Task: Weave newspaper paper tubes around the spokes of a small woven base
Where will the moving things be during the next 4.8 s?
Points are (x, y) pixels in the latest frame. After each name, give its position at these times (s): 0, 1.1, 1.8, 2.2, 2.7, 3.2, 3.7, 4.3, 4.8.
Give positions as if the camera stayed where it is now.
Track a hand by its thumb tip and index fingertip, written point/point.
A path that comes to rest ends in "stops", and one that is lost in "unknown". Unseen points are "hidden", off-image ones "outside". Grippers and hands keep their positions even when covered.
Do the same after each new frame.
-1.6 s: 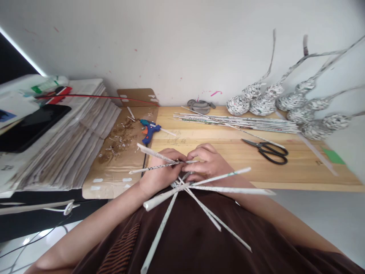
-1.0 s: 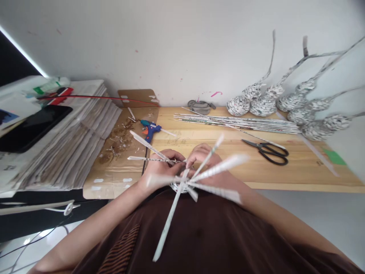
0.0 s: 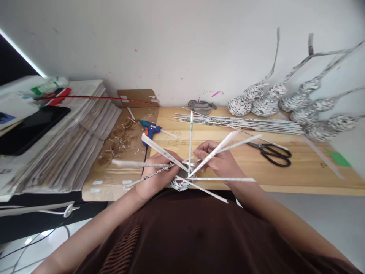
woven newspaper base with spokes: (181, 178) (179, 171) (180, 171) (180, 171) (167, 141) (166, 128) (167, 134) stops
left hand: (180, 162)/(182, 163) (176, 163)/(179, 160) (175, 163)/(172, 158) (176, 161)/(178, 157) (159, 135)/(158, 132) (160, 118)/(154, 116) (165, 124)/(161, 124) (170, 126)/(167, 126) (167, 126)/(164, 125)
right hand: (192, 153)/(197, 155) (184, 160)/(180, 160) (184, 165)/(176, 158) (187, 166)/(178, 161) (216, 124)/(212, 125) (216, 126)/(212, 126) (213, 125)/(210, 125) (212, 132)/(206, 130) (213, 128)/(209, 128)

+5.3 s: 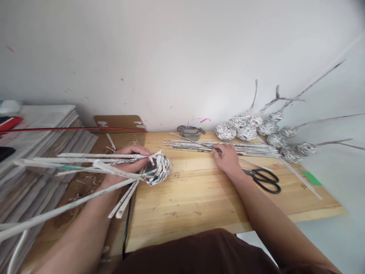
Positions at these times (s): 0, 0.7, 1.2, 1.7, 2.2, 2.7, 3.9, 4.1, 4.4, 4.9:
woven newspaper base with spokes: (157, 168) (160, 178) (160, 174) (157, 174) (158, 175) (156, 176) (150, 171) (150, 175) (150, 176) (155, 179)
paper tube with green markings: hidden hidden hidden hidden hidden (222, 149) (220, 139) (218, 140) stops
left hand: (151, 157)/(147, 156) (158, 167)/(155, 164) (156, 163)/(152, 160) (155, 162)/(152, 160) (155, 163)/(150, 160) (155, 163)/(149, 161) (147, 159)/(141, 156) (148, 161)/(142, 157) (150, 162)/(143, 158) (155, 167)/(151, 162)
right hand: (215, 150)/(211, 147) (221, 154)/(216, 151) (211, 154)/(209, 154) (211, 154)/(209, 154) (210, 151)/(204, 151) (198, 149)/(196, 151) (207, 147)/(196, 143) (206, 148)/(195, 146) (205, 149)/(195, 147) (201, 151)/(195, 152)

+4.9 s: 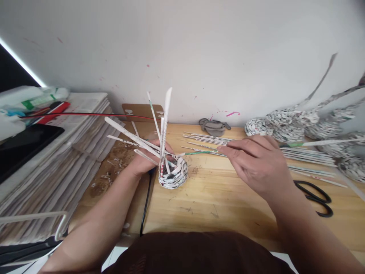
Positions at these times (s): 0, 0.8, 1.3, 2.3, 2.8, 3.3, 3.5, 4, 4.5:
woven newspaper base with spokes: (173, 172) (177, 179) (175, 178) (146, 136) (143, 151) (125, 172) (126, 175) (146, 170) (148, 171)
blue hot glue gun: hidden hidden hidden (155, 158) (152, 143) (149, 125) (172, 124) (205, 165) (205, 166)
paper tube with green markings: (274, 147) (268, 160) (272, 163) (230, 195) stops
left hand: (174, 160)/(170, 155) (181, 168)/(178, 164) (178, 167)/(175, 162) (131, 125)/(126, 125) (134, 134)/(127, 132) (112, 157)/(120, 145) (119, 161)/(125, 149) (146, 157)/(143, 149) (150, 158)/(146, 149)
right hand: (228, 151)/(220, 150) (205, 164)/(201, 163) (209, 162)/(205, 163) (155, 160)/(169, 175) unknown

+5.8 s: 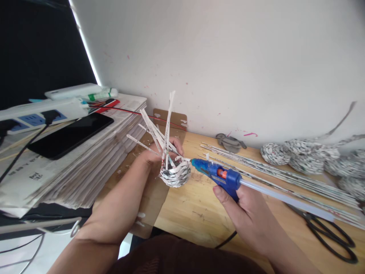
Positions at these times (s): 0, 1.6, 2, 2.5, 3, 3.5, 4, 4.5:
woven newspaper base with spokes: (175, 172) (165, 176) (175, 181) (184, 174) (182, 177) (182, 177) (181, 178) (183, 180)
blue hot glue gun: (220, 177) (183, 150) (193, 152) stops
paper tube with green markings: (274, 200) (274, 200) (264, 191) (284, 192) (288, 184) (289, 185) stops
left hand: (180, 159)/(177, 154) (169, 162)/(168, 156) (181, 168)/(180, 163) (188, 165)/(187, 160) (187, 164)/(185, 158) (189, 164)/(186, 159) (186, 165)/(185, 159) (191, 169)/(188, 163)
right hand: (215, 188)/(216, 190) (172, 153)/(173, 159) (216, 174)/(215, 172) (225, 171)/(222, 168) (224, 173)/(218, 171) (226, 175)/(216, 173) (225, 175)/(215, 171) (224, 176)/(215, 175)

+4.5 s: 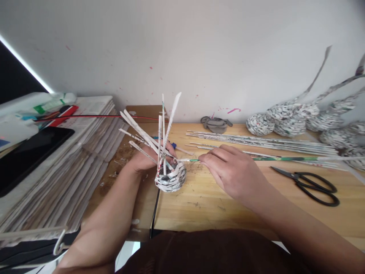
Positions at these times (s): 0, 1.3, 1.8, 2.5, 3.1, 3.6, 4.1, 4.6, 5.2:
woven newspaper base with spokes: (171, 176) (174, 175) (175, 175) (175, 178) (177, 178) (178, 180) stops
paper tube with green markings: (271, 158) (267, 171) (250, 176) (238, 174) (261, 171) (258, 170) (257, 169) stops
left hand: (176, 162)/(172, 157) (179, 165)/(176, 160) (179, 164)/(176, 160) (181, 167)/(178, 164) (182, 168)/(179, 163) (184, 169)/(183, 165) stops
right hand: (210, 161)/(201, 162) (204, 166)/(202, 167) (202, 162)/(202, 167) (200, 167)/(201, 176) (199, 167)/(200, 169) (199, 166)/(199, 170) (198, 166)/(198, 170) (198, 167)/(196, 170) (195, 167)/(193, 169)

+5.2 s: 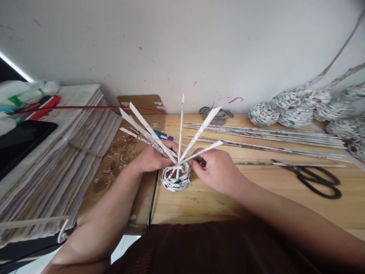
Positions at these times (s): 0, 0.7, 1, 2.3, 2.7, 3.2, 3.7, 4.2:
paper tube with green markings: (262, 164) (267, 177) (269, 181) (272, 183) (268, 180) (263, 170) (261, 168) (260, 169)
right hand: (193, 161)/(191, 163) (192, 162)/(190, 163) (192, 165)/(189, 165) (186, 166)/(183, 170) (188, 165)/(185, 166) (231, 131)/(233, 142) (240, 133)/(233, 134) (215, 137)/(216, 139)

